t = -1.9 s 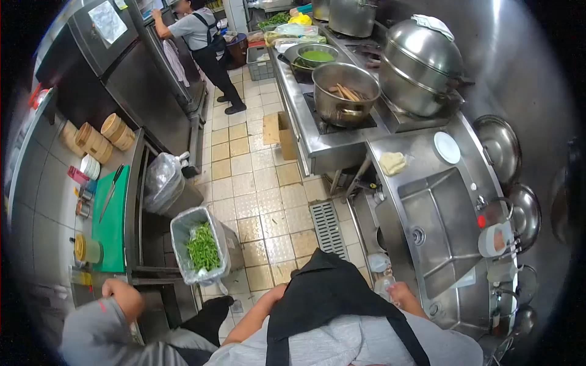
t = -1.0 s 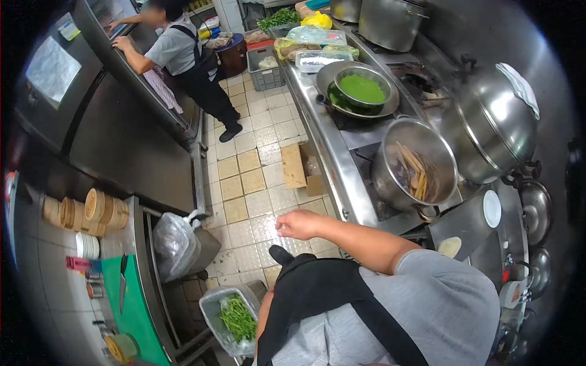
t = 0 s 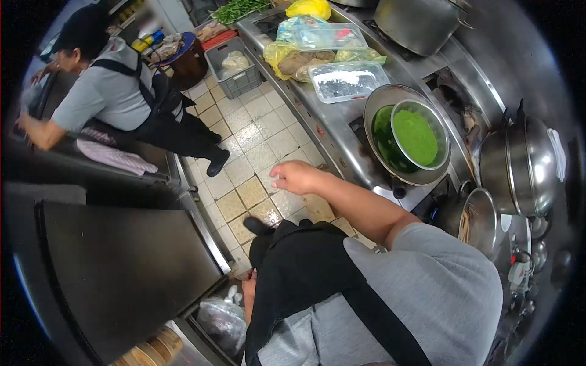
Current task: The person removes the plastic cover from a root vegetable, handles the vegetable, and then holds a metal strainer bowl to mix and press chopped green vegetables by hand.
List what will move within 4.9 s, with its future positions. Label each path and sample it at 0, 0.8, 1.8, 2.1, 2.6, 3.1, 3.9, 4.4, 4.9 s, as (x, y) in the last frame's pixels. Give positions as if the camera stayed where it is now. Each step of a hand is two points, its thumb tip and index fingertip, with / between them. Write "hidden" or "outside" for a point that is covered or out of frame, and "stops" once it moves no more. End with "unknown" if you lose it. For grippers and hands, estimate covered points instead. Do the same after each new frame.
clear plastic container lid: (331, 36) (331, 36) (344, 8) (332, 1) outside (338, 3) (297, 9) stops
left hand: (254, 269)/(253, 270) (214, 103)/(215, 102) (239, 61)/(243, 65) (235, 62)/(239, 65) (236, 69)/(240, 71) (255, 67)/(260, 69) (239, 72)/(242, 74) (265, 69)/(270, 68) (281, 60)/(278, 61)
right hand: (275, 185)/(275, 177) (293, 100)/(296, 100) (349, 22)/(360, 26) (345, 7)/(353, 10) (349, 11)/(351, 12) (366, 31)/(368, 32) (291, 64)/(294, 57) (288, 73)/(288, 58) (289, 71)/(288, 55)

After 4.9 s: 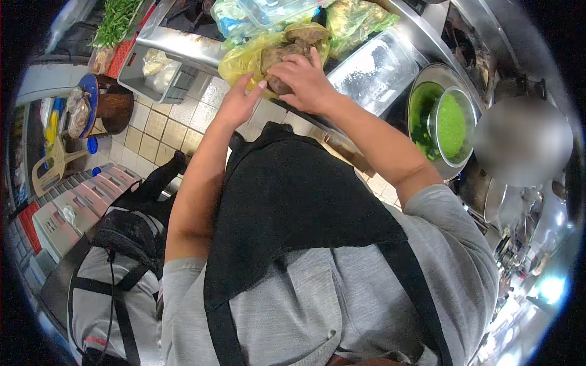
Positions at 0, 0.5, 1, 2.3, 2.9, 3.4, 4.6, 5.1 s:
large brown root vegetable: (282, 68) (292, 54) (276, 68) (280, 71) (281, 71) (289, 59) (293, 62) (287, 57)
left hand: (264, 84)/(251, 76) (266, 92)/(248, 83) (268, 93)/(258, 86) (272, 94)/(262, 85) (271, 89)/(271, 93) (280, 82)/(268, 76) (285, 77)/(267, 64) (272, 70)/(261, 74)
right hand: (286, 95)/(272, 72) (285, 63)/(289, 34) (281, 98)/(267, 74) (315, 54)/(317, 36) (293, 51)/(297, 41) (315, 57)/(318, 43) (298, 54)/(299, 35) (334, 66)/(337, 69)

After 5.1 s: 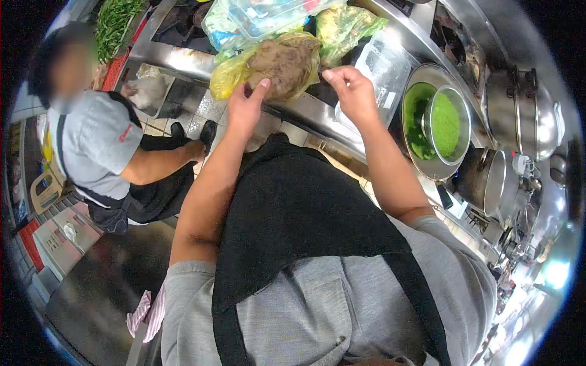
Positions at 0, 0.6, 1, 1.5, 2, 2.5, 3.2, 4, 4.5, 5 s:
large brown root vegetable: (280, 68) (278, 68) (288, 66) (281, 69) (269, 69) stops
left hand: (266, 82)/(255, 86) (267, 80)/(259, 87) (279, 86)/(260, 84) (269, 84)/(258, 86) (251, 81)/(252, 88) (235, 100)/(241, 102) (205, 187)/(199, 183) (213, 198)/(210, 190) (251, 162)/(244, 148) (257, 91)/(253, 90)
right hand: (327, 75)/(330, 78) (314, 96)/(311, 88) (301, 106)/(296, 82) (312, 105)/(309, 89) (316, 101)/(313, 98) (323, 91)/(319, 82) (331, 157)/(327, 158) (339, 233)/(338, 231) (342, 250)/(341, 252) (345, 227)/(344, 226)

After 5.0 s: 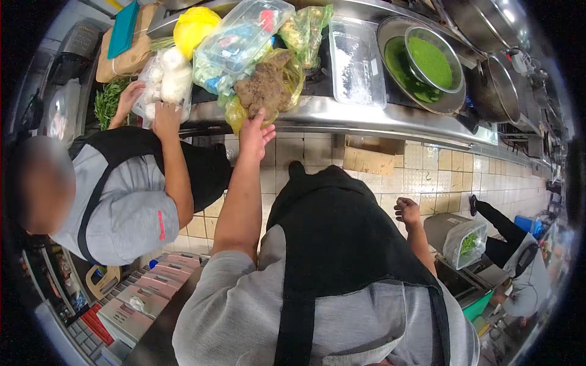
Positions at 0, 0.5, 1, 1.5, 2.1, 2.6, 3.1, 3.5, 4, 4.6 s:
large brown root vegetable: (263, 91) (263, 87) (285, 80) (285, 76) (284, 75) (289, 83) (284, 89) (296, 87) (290, 89) (279, 89)
left hand: (262, 110)/(259, 113) (266, 101)/(263, 107) (286, 98)/(262, 92) (288, 96)/(263, 85) (289, 93)/(264, 80) (286, 100)/(272, 74) (287, 107)/(273, 78) unknown
right hand: (397, 201)/(396, 202) (396, 197)/(395, 199) (393, 208)/(392, 209) (392, 197)/(391, 198) (390, 202)/(390, 202) (380, 160)/(383, 157) (290, 81)/(286, 69) (302, 67)/(302, 68) (294, 82)/(293, 73) (321, 103)/(317, 81)

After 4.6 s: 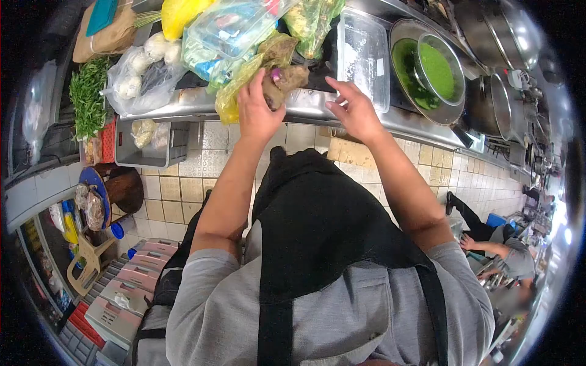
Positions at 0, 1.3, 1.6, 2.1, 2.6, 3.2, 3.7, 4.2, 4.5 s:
large brown root vegetable: (284, 83) (265, 72) stops
left hand: (281, 104)/(264, 70) (249, 83)/(233, 84) (242, 94)/(221, 91) (282, 104)/(257, 75) (267, 101)/(220, 88) (272, 96)/(230, 82) (269, 93)/(229, 83) (271, 97)/(237, 90) (281, 107)/(247, 102)
right hand: (330, 105)/(328, 80) (378, 158)/(383, 144) (380, 207)/(385, 203) (376, 180)/(381, 175) (373, 199)/(380, 194) (376, 188)/(382, 182) (374, 193)/(380, 188) stops

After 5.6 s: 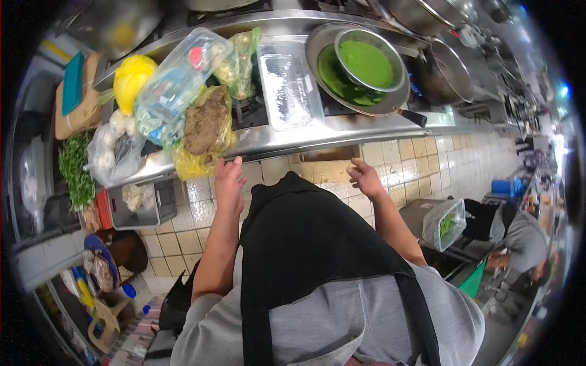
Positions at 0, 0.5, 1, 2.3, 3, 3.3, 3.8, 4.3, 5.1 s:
large brown root vegetable: (205, 126) (205, 126) (205, 126) (200, 127) (207, 123) (191, 125) (179, 135) (184, 138) (189, 138)
left hand: (238, 159)/(223, 160) (216, 157)/(203, 163) (190, 152)/(182, 159) (192, 150)/(194, 150) (200, 134)/(192, 139) (184, 138)/(179, 141) (170, 151)/(171, 152) (174, 156)/(173, 153) (182, 151)/(177, 150)
right hand: (347, 171)/(351, 163) (293, 153)/(287, 136) (268, 156)/(261, 134) (304, 183)/(306, 161) (288, 177)/(286, 145) (232, 156)/(229, 95) (231, 157)/(231, 93) (304, 184)/(314, 151) (236, 161)/(228, 114)

